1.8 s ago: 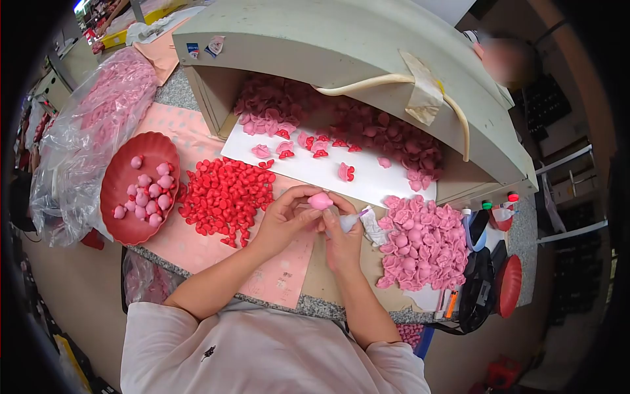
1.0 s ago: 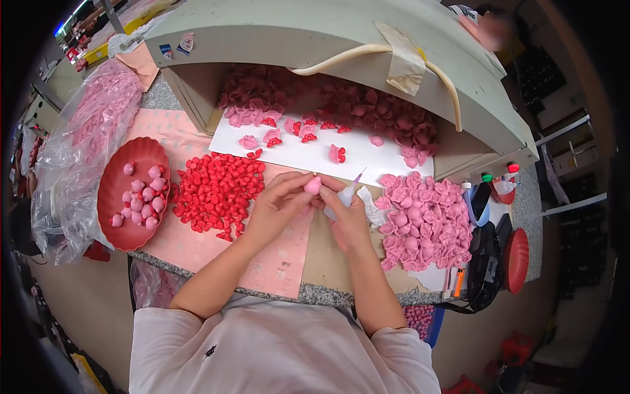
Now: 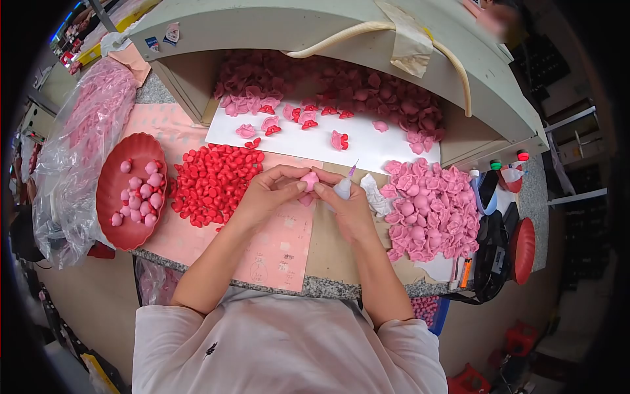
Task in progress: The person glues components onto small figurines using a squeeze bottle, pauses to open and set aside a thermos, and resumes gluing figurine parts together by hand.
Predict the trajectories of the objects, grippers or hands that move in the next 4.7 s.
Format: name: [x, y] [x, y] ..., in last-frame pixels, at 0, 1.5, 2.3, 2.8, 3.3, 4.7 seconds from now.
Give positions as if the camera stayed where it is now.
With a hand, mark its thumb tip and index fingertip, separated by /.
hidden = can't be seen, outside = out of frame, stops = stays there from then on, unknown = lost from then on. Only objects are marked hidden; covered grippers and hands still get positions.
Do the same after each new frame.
pink figurine with red feet: [310, 180] [315, 175] [314, 174] [241, 174] hidden hidden
small glue squeeze bottle: [343, 188] [342, 189] [340, 193] [358, 190] [360, 190] [348, 203]
left hand: [302, 185]/[307, 173] [304, 180]/[310, 170] [304, 181]/[311, 164] [246, 183]/[243, 165] [105, 349]/[87, 356] [237, 380]/[226, 383]
right hand: [317, 187]/[314, 173] [317, 187]/[323, 163] [315, 188]/[322, 160] [331, 179]/[337, 155] [352, 172]/[352, 154] [378, 233]/[404, 206]

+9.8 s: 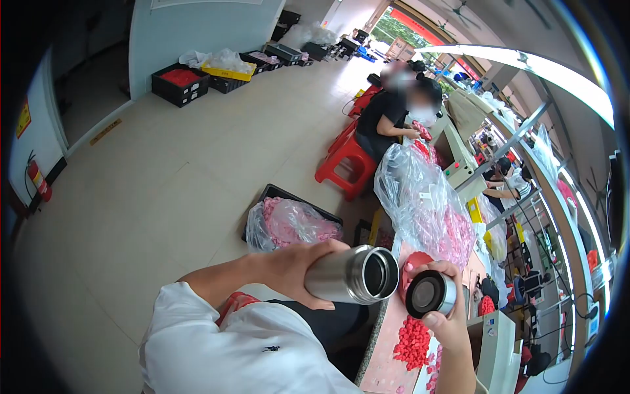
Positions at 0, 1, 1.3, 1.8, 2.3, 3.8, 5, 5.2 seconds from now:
stainless steel thermos body: [340, 276] [371, 308] [394, 311] [405, 310] [410, 310] [366, 295] [370, 302] [368, 300]
steel and black thermos lid: [430, 295] [458, 323] [462, 329] [462, 334] [462, 335] [434, 307] [420, 301] [410, 302]
left hand: [327, 305]/[352, 255] [381, 285]/[397, 271] [405, 286]/[430, 278] [416, 287]/[442, 282] [422, 283]/[449, 280] [356, 315]/[385, 278] [363, 322]/[389, 284] [361, 317]/[384, 281]
right hand: [420, 321]/[430, 267] [459, 340]/[462, 297] [463, 345]/[466, 301] [459, 351]/[468, 301] [461, 351]/[468, 302] [416, 330]/[437, 275] [408, 332]/[414, 285] [403, 331]/[417, 283]

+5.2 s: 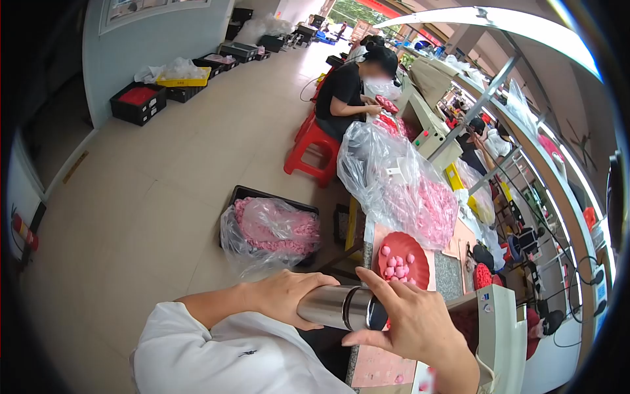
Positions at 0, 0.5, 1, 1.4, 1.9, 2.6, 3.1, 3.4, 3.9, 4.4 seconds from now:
stainless steel thermos body: [322, 305] [315, 298] [319, 302] [327, 301] [338, 326] [555, 357] hidden hidden hidden hidden
steel and black thermos lid: [365, 308] [350, 296] [358, 302] [373, 308] [383, 320] hidden hidden hidden hidden hidden
left hand: [318, 325]/[337, 282] [310, 319]/[326, 276] [311, 328]/[332, 283] [321, 328]/[337, 278] [314, 338]/[346, 281] [545, 371]/[554, 333] unknown
right hand: [358, 342]/[372, 284] [357, 336]/[346, 276] [354, 332]/[357, 273] [364, 333]/[360, 282] [365, 338]/[383, 298] [532, 385]/[549, 349] unknown

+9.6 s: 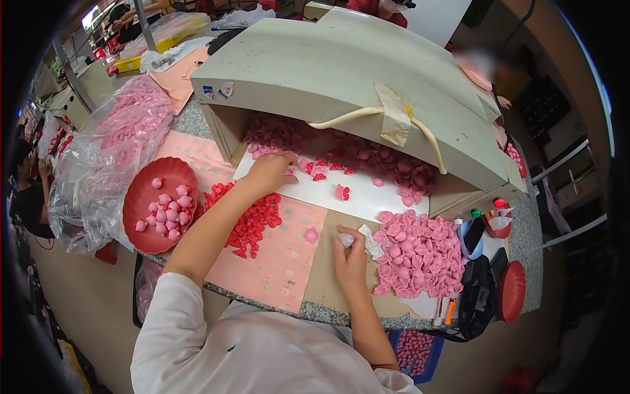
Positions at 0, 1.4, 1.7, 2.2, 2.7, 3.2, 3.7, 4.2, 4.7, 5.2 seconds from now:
small glue squeeze bottle: [346, 239] [354, 225] [358, 225] [354, 227] stops
pink half shell with red feet: [289, 169] [315, 223] [320, 227] stops
left hand: [294, 177]/[293, 160] [312, 225]/[320, 210] [311, 222]/[324, 215] stops
right hand: [337, 243]/[347, 231] [363, 218]/[358, 221] [364, 219]/[362, 224] [355, 220]/[359, 225] [349, 221]/[355, 224] [344, 226]/[353, 224] stops

